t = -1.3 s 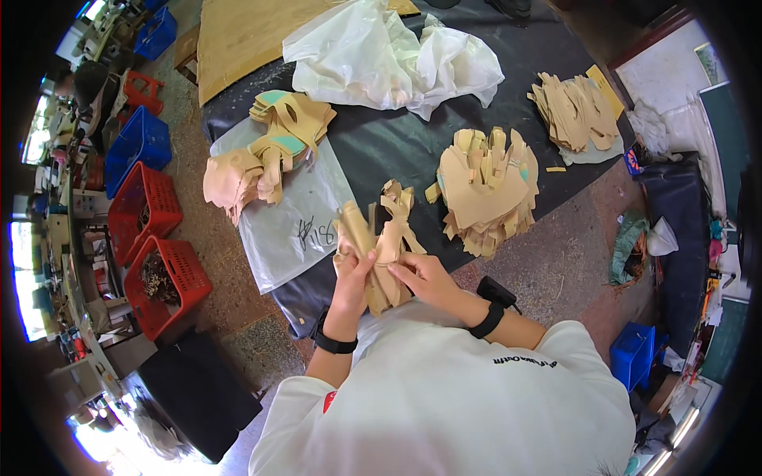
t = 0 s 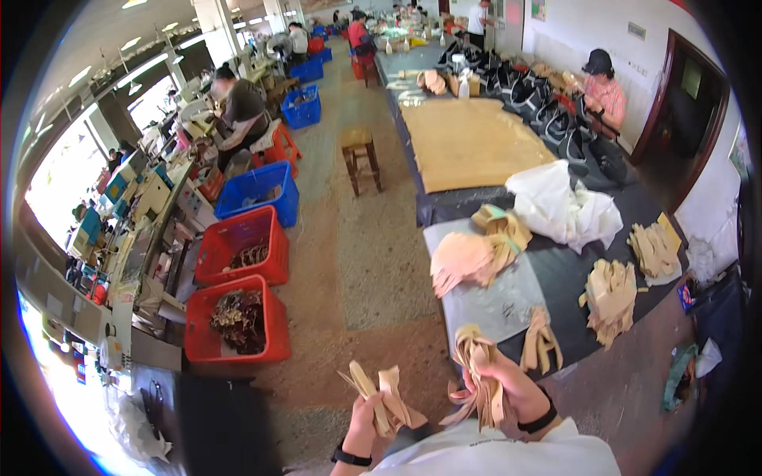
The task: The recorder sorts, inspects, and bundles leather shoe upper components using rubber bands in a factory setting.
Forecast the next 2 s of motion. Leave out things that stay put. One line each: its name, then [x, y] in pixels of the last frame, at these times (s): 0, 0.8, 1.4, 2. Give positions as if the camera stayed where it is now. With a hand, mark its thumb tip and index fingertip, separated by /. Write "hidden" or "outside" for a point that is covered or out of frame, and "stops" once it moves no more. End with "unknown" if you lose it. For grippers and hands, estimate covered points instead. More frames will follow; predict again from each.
bundle of straight tan leather strips: [370, 399] [312, 246] [325, 154] [357, 109]
small bundle of pinkish leather pieces: [396, 401] [330, 246] [335, 159] [368, 115]
bundle of curved tan leather pieces: [480, 374] [347, 234] [351, 152] [381, 110]
left hand: [381, 393]/[382, 389] [321, 246]/[327, 243] [332, 158]/[331, 160] [363, 112]/[362, 113]
right hand: [477, 367]/[467, 346] [332, 245]/[338, 235] [339, 160]/[350, 153] [371, 114]/[379, 114]

